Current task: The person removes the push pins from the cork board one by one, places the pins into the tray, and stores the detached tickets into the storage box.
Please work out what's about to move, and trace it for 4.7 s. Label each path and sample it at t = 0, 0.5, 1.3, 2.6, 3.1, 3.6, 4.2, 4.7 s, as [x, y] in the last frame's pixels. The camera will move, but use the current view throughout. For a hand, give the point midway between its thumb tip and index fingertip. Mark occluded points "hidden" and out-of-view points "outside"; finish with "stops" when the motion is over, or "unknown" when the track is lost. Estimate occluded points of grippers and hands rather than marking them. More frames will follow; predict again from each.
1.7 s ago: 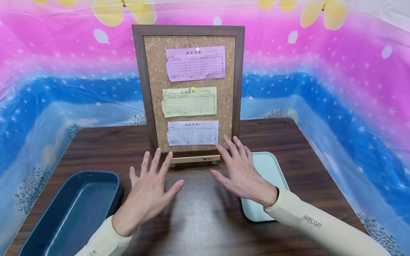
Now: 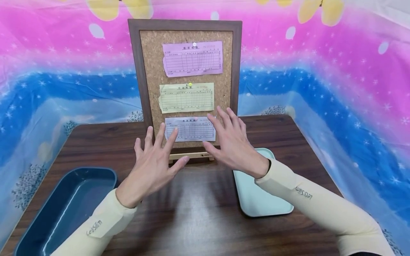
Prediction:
left hand: [180, 143] [178, 133] unknown
right hand: [202, 129] [199, 122] [196, 109] [201, 87] [200, 80] [200, 72] [198, 54] [192, 49]

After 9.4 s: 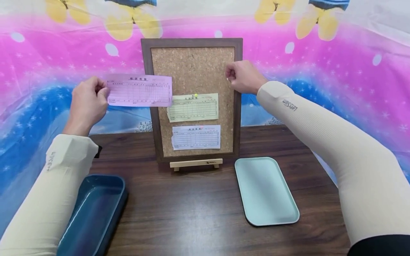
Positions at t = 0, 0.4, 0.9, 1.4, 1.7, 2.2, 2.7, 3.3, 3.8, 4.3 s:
pink paper ticket: [138, 90] [131, 103] [112, 122] [100, 154] [95, 173] [93, 193] [85, 201] [89, 220] [89, 220] hidden
white push pin: [227, 78] [232, 89] [237, 101] [245, 122] [247, 129] [247, 141] hidden hidden hidden hidden
left hand: [109, 91] [101, 102] [81, 119] [69, 150] [67, 169] [65, 192] [56, 200] [56, 210] unknown
right hand: [225, 80] [230, 90] [234, 102] [243, 122] [245, 129] [244, 141] [244, 156] [245, 163] stops

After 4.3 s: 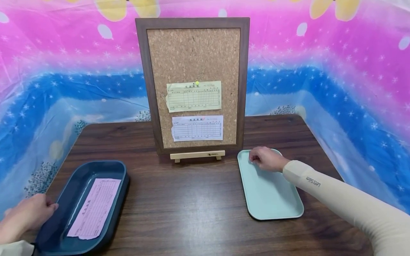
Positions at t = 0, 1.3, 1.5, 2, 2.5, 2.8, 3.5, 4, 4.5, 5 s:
pink paper ticket: hidden [114, 179] [110, 190] stops
right hand: [247, 159] [244, 158] [244, 158] [234, 153] [224, 133] [217, 122] [200, 96] [195, 85] stops

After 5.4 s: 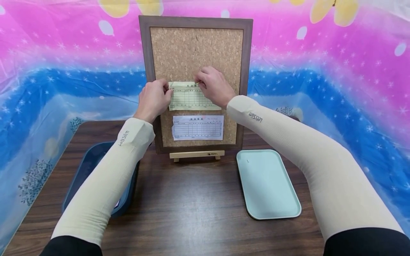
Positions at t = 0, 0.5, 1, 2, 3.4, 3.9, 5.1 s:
pale yellow paper ticket: [195, 96] [196, 96] [195, 96] [195, 95] [164, 111] [145, 128] [103, 165]
left hand: [168, 93] [168, 93] [168, 93] [169, 93] [134, 106] [117, 122] [72, 160]
right hand: [195, 86] [194, 86] [195, 86] [198, 86] [224, 104] [234, 116] [246, 145]

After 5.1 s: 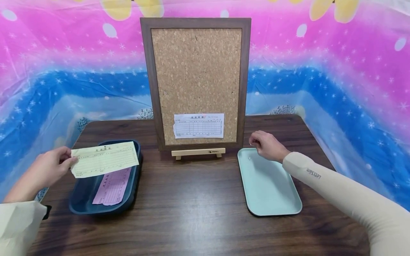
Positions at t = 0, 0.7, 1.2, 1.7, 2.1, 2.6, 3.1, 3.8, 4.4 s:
pale yellow paper ticket: [104, 159] [106, 172] [112, 175] [112, 184] stops
left hand: [78, 157] [91, 178] [108, 187] [114, 180] [126, 159] [144, 145] [160, 132] [174, 124] [174, 121]
right hand: [246, 143] [244, 153] [241, 157] [240, 154] [236, 148] [231, 140] [218, 128] [202, 117] [199, 117]

